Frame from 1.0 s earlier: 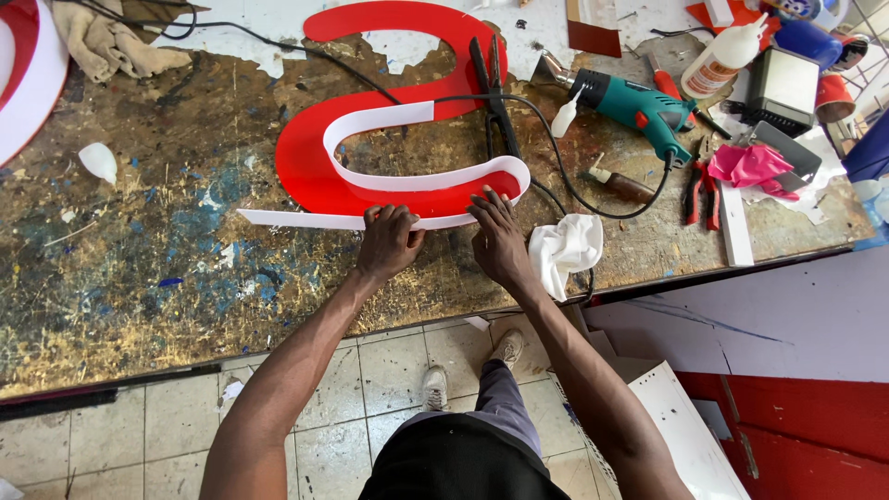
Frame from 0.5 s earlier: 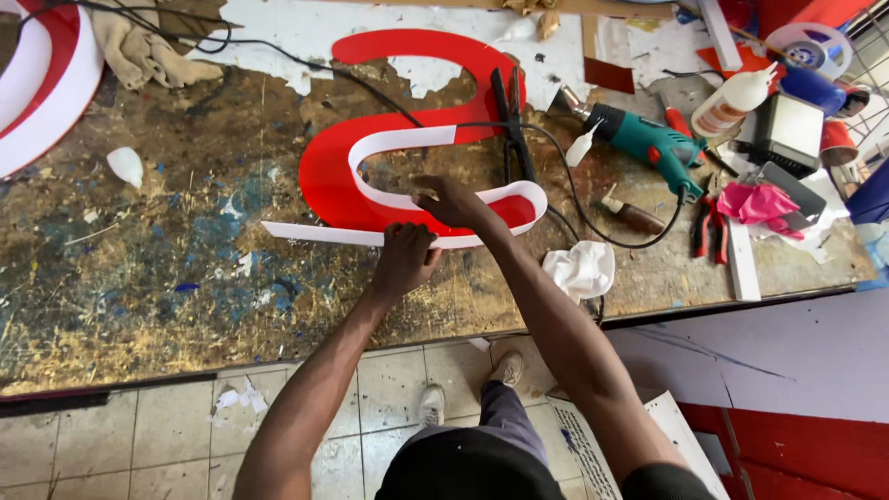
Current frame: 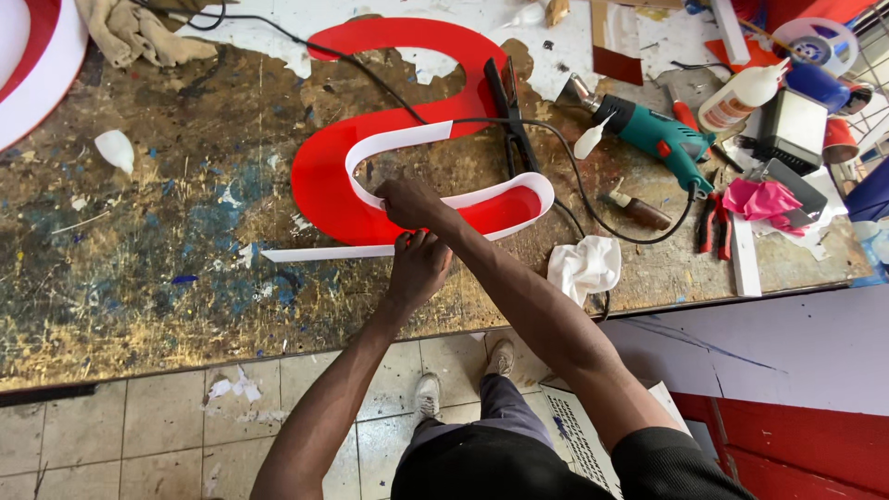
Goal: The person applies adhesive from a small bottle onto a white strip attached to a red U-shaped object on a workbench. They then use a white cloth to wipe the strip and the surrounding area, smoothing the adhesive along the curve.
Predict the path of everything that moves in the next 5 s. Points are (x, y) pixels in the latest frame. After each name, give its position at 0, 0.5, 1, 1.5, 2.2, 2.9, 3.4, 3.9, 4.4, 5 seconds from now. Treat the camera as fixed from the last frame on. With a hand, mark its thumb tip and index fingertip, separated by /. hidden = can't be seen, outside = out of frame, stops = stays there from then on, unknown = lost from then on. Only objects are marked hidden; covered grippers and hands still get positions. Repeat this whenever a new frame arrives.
red S-shaped letter with white edge strip: (399, 121) (367, 142) (386, 135) (389, 133) (389, 132) (388, 139) (390, 133) stops
left hand: (444, 249)/(445, 248) (434, 268)/(438, 262) (456, 245)/(460, 247) (457, 250)/(464, 239) (399, 264)/(388, 257) (402, 264)/(404, 254) (404, 264)/(403, 254) (405, 263)/(402, 255) (404, 264)/(401, 257) (399, 264)/(396, 265)
right hand: (379, 206)/(378, 204) (362, 231)/(358, 225) (514, 183)/(501, 165) (489, 233)/(475, 238) (486, 245)/(474, 236) (485, 247)/(473, 236) (486, 249)/(474, 236) (486, 249)/(473, 236) (487, 249)/(473, 237) (570, 143)/(588, 129)

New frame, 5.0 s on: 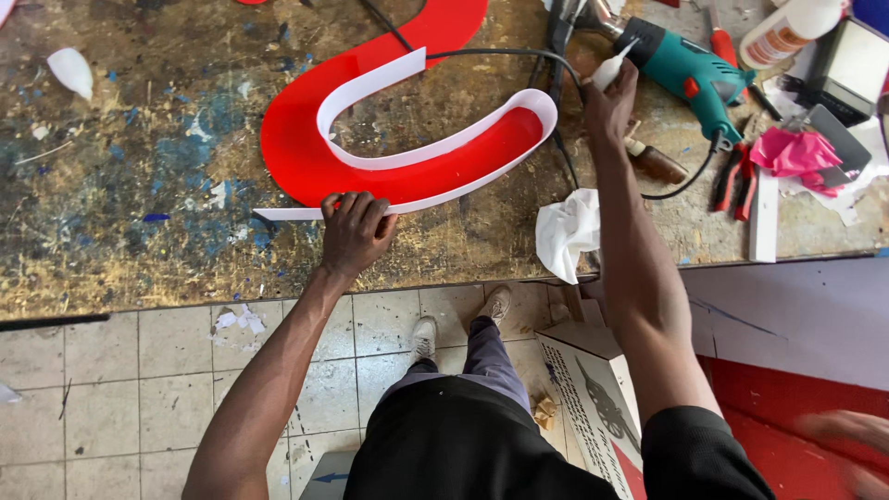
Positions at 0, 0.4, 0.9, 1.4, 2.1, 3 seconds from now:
red S-shaped letter with white edge strip: (372, 57) (368, 61) (366, 65) (369, 57) (357, 87) (360, 92)
small white glue bottle with nozzle: (607, 72) (616, 67) (557, 135) (477, 126) (394, 133) (393, 129)
right hand: (588, 80)/(610, 62) (609, 66)/(625, 40) (554, 131)/(566, 123) (475, 127)/(481, 115) (392, 177)/(395, 156) (397, 176)/(398, 156)

